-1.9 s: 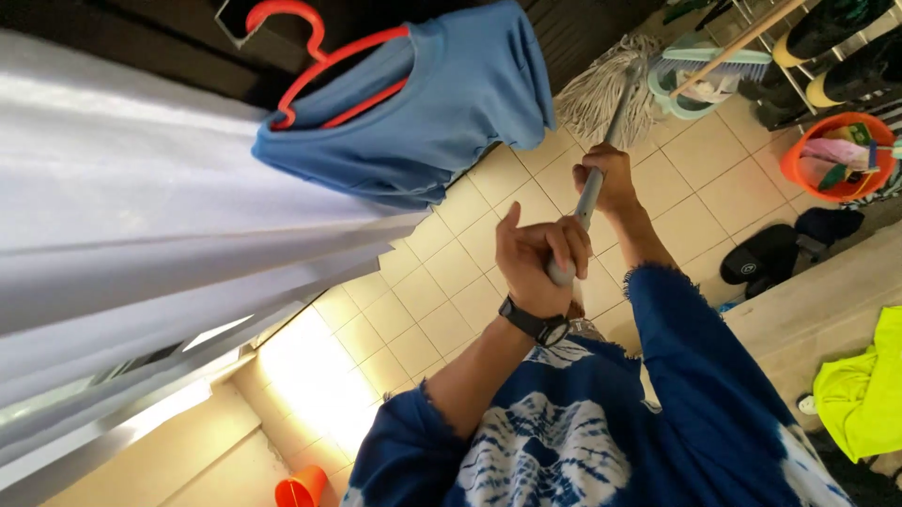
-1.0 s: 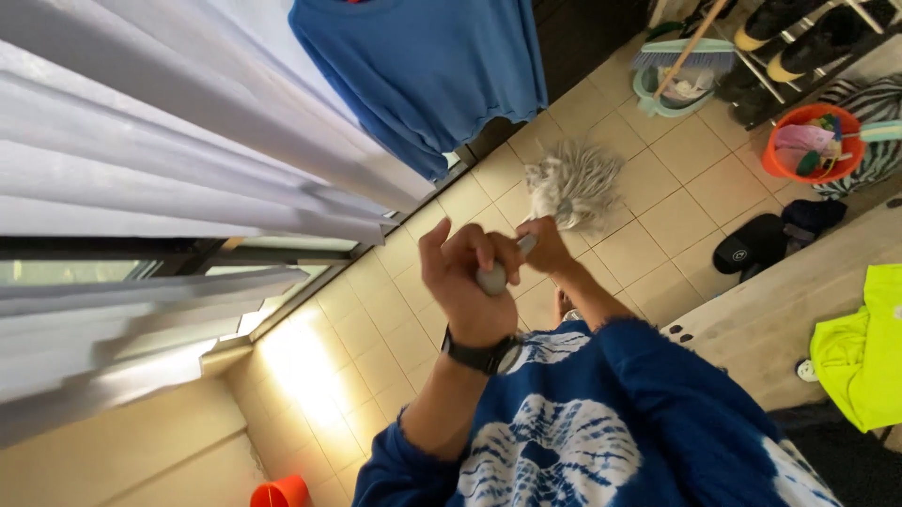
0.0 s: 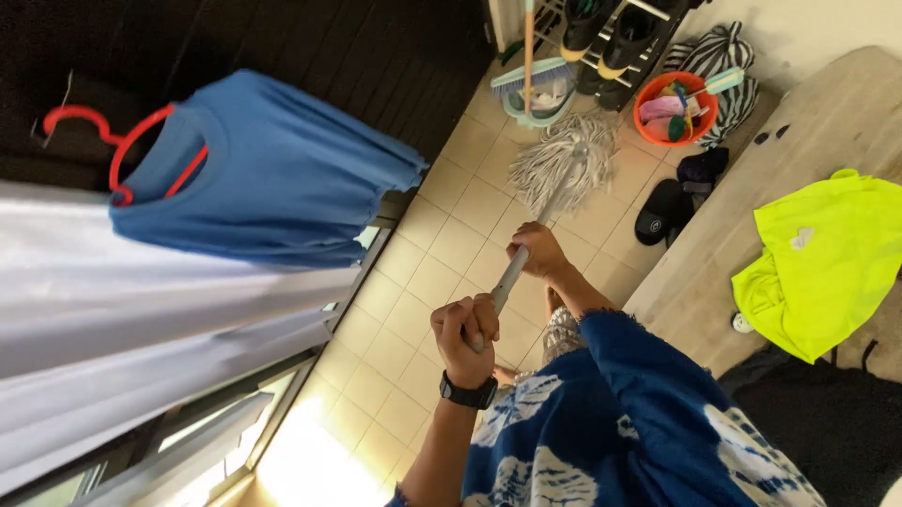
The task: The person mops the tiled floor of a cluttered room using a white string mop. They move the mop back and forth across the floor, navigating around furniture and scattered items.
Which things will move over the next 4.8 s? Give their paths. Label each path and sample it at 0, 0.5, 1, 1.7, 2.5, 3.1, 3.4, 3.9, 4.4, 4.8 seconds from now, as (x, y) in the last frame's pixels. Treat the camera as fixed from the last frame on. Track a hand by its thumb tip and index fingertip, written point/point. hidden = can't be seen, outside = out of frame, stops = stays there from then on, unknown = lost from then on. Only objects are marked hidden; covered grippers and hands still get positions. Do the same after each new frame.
white string mop with grey handle: (558, 186) (596, 203) (663, 206) (585, 336) (590, 500) outside outside outside (466, 375) (424, 273)
left hand: (471, 297)/(470, 348) (529, 310)/(571, 315) (664, 314)/(618, 355) outside outside outside outside outside outside (376, 464)/(407, 504)
right hand: (508, 245)/(522, 254) (520, 275)/(542, 282) (589, 237)/(598, 257) (519, 347)/(523, 359) (540, 458)/(556, 481) outside (565, 497)/outside outside (473, 378)/(491, 394) (432, 344)/(448, 354)

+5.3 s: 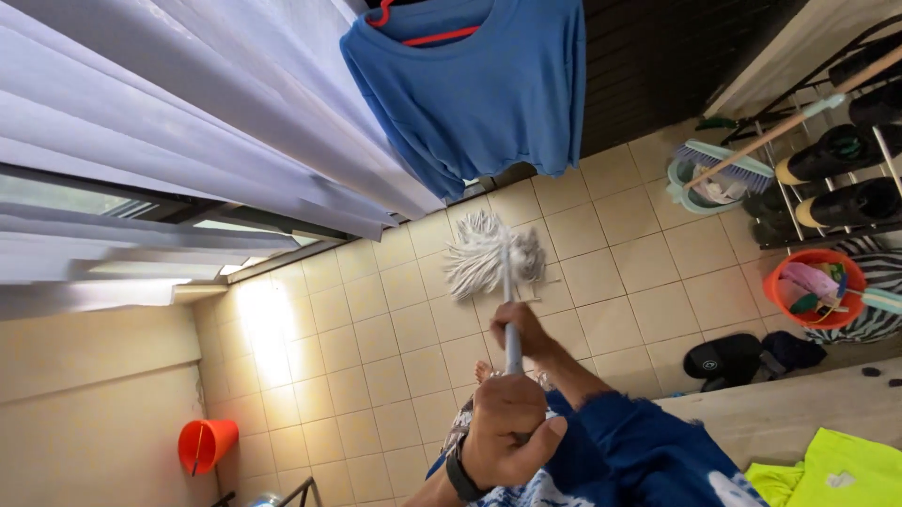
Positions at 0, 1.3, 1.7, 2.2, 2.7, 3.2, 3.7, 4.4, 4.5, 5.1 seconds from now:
white string mop with grey handle: (506, 270) (278, 424) (340, 434) (159, 459) (103, 455) (154, 417) (17, 429) outside outside outside
left hand: (560, 414)/(517, 442) outside outside outside outside outside (6, 505)/outside outside outside outside
right hand: (491, 326)/(507, 338) (344, 442)/(354, 446) (385, 441)/(396, 448) (234, 475)/(243, 479) (196, 467)/(202, 472) (223, 419)/(230, 429) (94, 444)/(103, 441) (75, 445)/(80, 444) (75, 439)/(80, 436) (65, 444)/(64, 437)

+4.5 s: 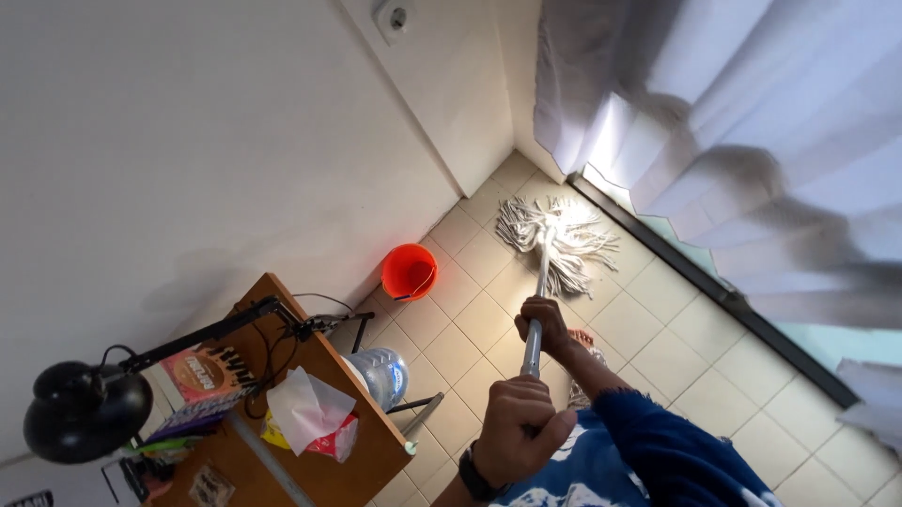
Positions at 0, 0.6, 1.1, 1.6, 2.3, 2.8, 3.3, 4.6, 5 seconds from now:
white string mop with grey handle: (545, 253) (483, 211) (520, 185) (479, 219) (515, 233) (455, 423) (520, 360) (672, 389) (594, 476)
left hand: (577, 407)/(537, 438) (535, 315)/(544, 355) (580, 288)/(583, 327) (588, 305)/(592, 347) (583, 384)/(582, 427) outside outside outside outside
right hand: (518, 315)/(534, 328) (487, 289)/(505, 293) (523, 267)/(538, 267) (494, 292)/(513, 291) (517, 318)/(535, 324) (480, 464)/(497, 470) (525, 412)/(542, 421) (592, 407)/(600, 417) (544, 498)/outside

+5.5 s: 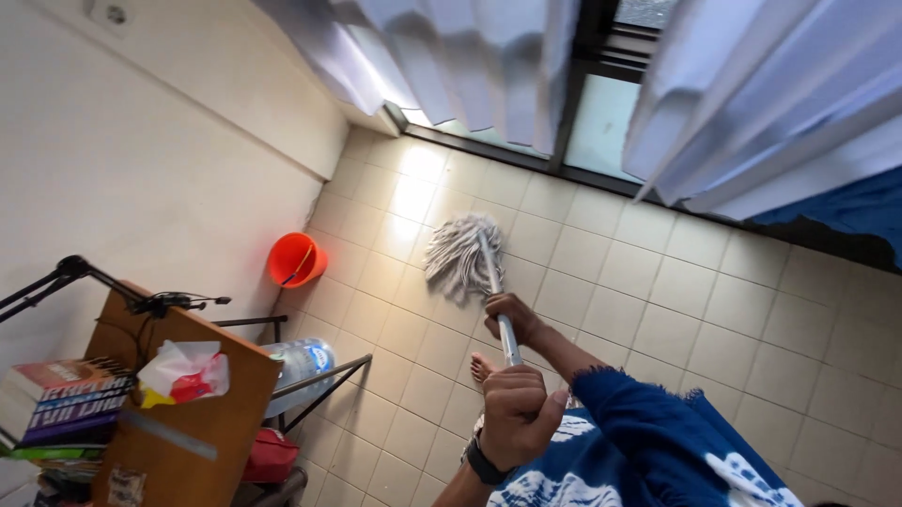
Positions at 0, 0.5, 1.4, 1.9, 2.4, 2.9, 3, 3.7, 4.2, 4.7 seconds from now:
white string mop with grey handle: (488, 261) (743, 282) (421, 422) (513, 493) outside outside outside outside outside outside
left hand: (566, 387)/(538, 422) (752, 448)/(705, 464) outside outside outside outside outside outside outside outside
right hand: (490, 319)/(502, 324) (650, 334)/(662, 349) (423, 464)/(433, 476) outside outside outside outside outside outside outside

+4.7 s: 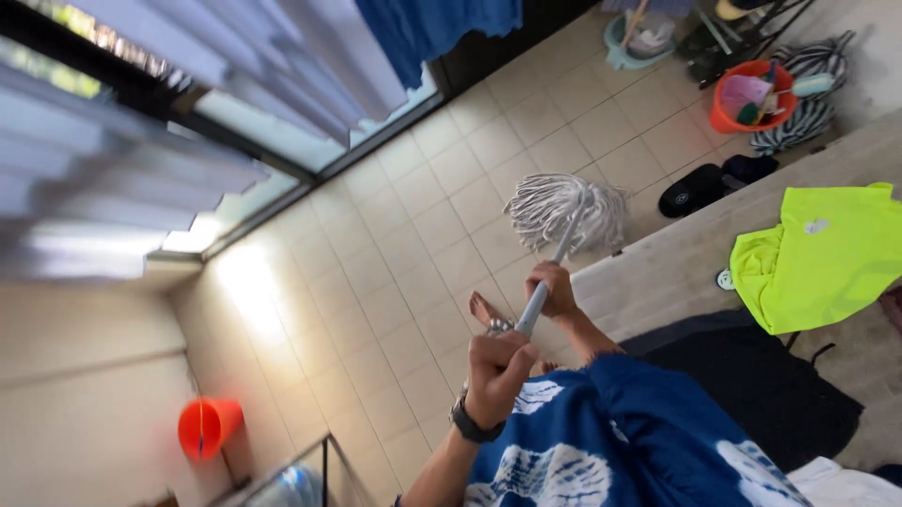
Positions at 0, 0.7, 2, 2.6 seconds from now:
white string mop with grey handle: (572, 228) (628, 90) outside (372, 54)
left hand: (534, 346)/(520, 381) (577, 162)/(552, 190) outside/(481, 3) (462, 8)/(461, 63)
right hand: (529, 281)/(534, 290) (583, 143)/(582, 157) (489, 72)/(500, 69) (432, 156)/(440, 151)

